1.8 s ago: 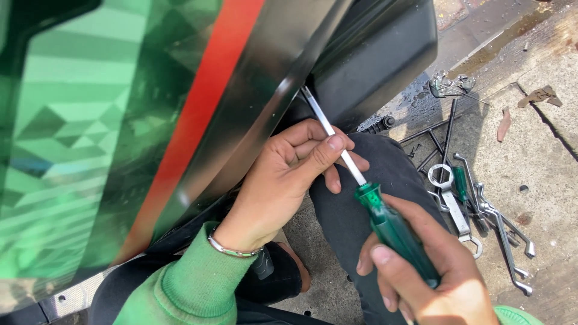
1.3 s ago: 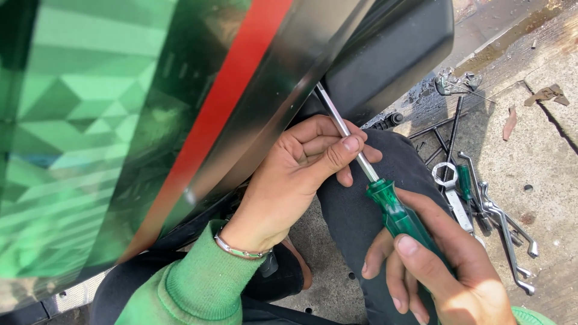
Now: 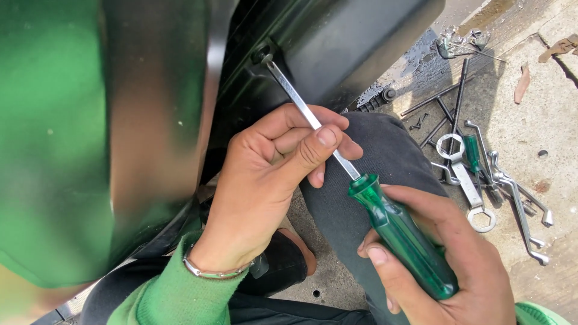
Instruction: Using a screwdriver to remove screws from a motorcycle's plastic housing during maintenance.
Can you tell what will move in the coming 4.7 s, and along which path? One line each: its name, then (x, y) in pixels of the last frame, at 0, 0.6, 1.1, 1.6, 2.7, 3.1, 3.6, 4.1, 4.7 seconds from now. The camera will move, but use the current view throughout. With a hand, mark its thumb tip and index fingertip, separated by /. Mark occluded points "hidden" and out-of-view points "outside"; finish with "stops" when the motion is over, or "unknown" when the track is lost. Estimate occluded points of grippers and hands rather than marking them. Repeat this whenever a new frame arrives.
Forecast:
large green-handled screwdriver: (364, 188) (345, 190) (354, 187) (361, 182) (369, 177) (364, 171) (360, 167) (363, 158) (336, 156)
left hand: (331, 138)/(346, 126) (327, 135)/(340, 126) (327, 136)/(339, 129) (330, 132)/(343, 125) (334, 131)/(351, 121) (333, 123)/(348, 125) (327, 120)/(336, 127) (259, 87)/(321, 131) (301, 103)/(327, 89)
right hand: (378, 259)/(388, 194) (351, 264)/(366, 195) (372, 260)/(374, 186) (366, 261)/(389, 192) (390, 242)/(382, 195) (388, 236)/(378, 191) (377, 239)/(399, 174) (398, 210)/(386, 186) (345, 196)/(356, 219)

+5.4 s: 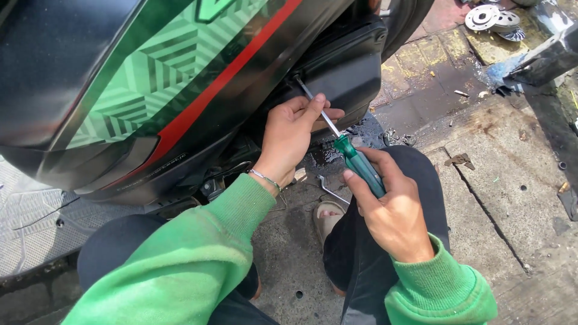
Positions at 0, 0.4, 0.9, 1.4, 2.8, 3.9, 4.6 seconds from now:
left hand: (319, 95)/(327, 104) (322, 105)/(333, 117) (331, 116)/(337, 127) (331, 113)/(332, 121) (340, 136)/(352, 113) (338, 139)/(344, 101) (337, 140)/(345, 104)
right hand: (352, 175)/(356, 153) (353, 168)/(345, 152) (338, 179)/(346, 150) (346, 183)/(351, 145) (358, 167)/(363, 133) (355, 193)/(356, 142) (357, 188)/(354, 149)

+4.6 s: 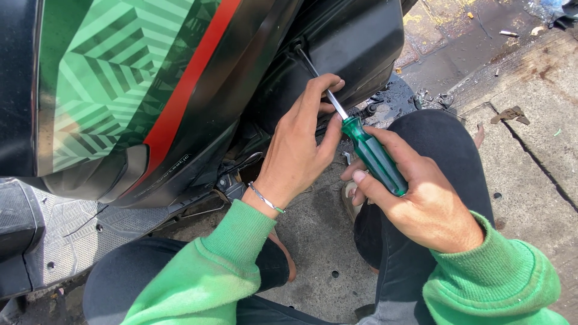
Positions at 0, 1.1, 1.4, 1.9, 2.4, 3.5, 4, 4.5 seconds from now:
large green-handled screwdriver: (350, 125) (356, 115) (357, 111) (363, 114) (359, 118) (351, 125) stops
left hand: (335, 124)/(337, 81) (341, 118)/(347, 77) (341, 111)/(331, 66) (307, 73)/(274, 51) (298, 60)/(279, 25) (291, 57)/(279, 42) (291, 56)/(284, 49) (293, 55)/(285, 46)
right hand: (363, 179)/(357, 133) (375, 164)/(364, 118) (381, 155)/(361, 118) (386, 155)/(369, 118) (383, 160)/(363, 125) (372, 152)/(359, 128) (354, 169)/(365, 129) (370, 152)/(366, 118)

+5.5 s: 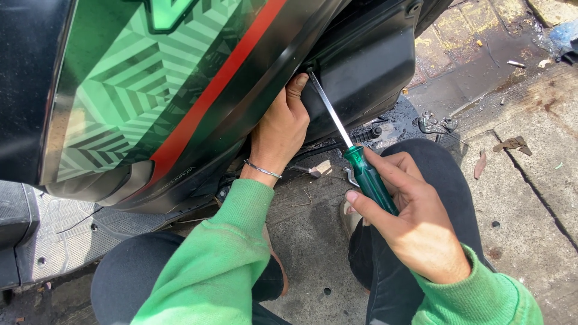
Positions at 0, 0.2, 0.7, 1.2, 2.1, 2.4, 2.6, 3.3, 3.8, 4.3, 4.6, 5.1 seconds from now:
left hand: (302, 79)/(297, 69) (302, 79)/(296, 66) (302, 77)/(295, 60) (303, 74)/(289, 52) (302, 75)/(290, 49) (301, 73)/(291, 45) (300, 74)/(291, 46) stops
right hand: (353, 201)/(358, 152) (357, 195)/(368, 139) (380, 180)/(375, 145) (363, 187)/(374, 144) (359, 191)/(383, 131) (365, 184)/(384, 133) (372, 178)/(376, 138) (364, 183)/(376, 139) (351, 192)/(376, 149) (369, 176)/(371, 144) (350, 196)/(373, 149) (365, 180)/(372, 142)

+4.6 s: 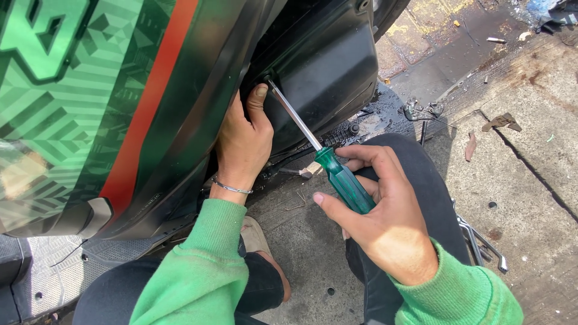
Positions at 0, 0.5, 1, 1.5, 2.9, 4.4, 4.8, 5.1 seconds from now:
left hand: (260, 89)/(247, 65) (261, 86)/(247, 62) (262, 85)/(249, 59) (262, 85)/(248, 63) (262, 86)/(250, 73) (266, 87)/(264, 88) (263, 88)/(263, 90) (266, 88)/(263, 84)
right hand: (323, 204)/(343, 154) (336, 187)/(341, 146) (339, 184)/(341, 153) (335, 184)/(332, 155) (337, 168)/(311, 166) (330, 164)/(315, 184) (333, 152)/(320, 182) (328, 159)/(315, 181)

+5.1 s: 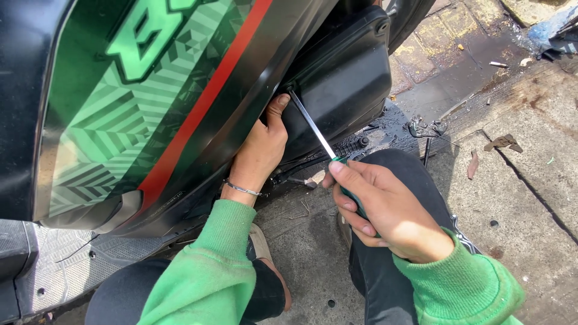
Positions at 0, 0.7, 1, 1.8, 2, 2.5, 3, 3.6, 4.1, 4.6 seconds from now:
large green-handled screwdriver: (336, 162) (329, 167) (330, 167) (327, 167) (329, 165) (326, 163) (332, 163) (336, 167) (338, 166) (331, 179)
left hand: (283, 97)/(279, 93) (278, 102)/(278, 100) (278, 101)/(278, 100) (277, 105)/(275, 96) (299, 136)/(278, 109) (317, 134)/(331, 161) (276, 116)/(262, 94) (280, 108)/(270, 94) (280, 107)/(268, 96) (286, 104)/(268, 76)
right hand: (340, 167)/(326, 187) (336, 158)/(327, 194) (339, 153)/(331, 192) (332, 160)/(318, 191) (331, 163)/(316, 188) (322, 197)/(322, 184) (332, 185)/(342, 176) (337, 185)/(335, 184) (341, 180)/(332, 191) (335, 193)/(331, 202)

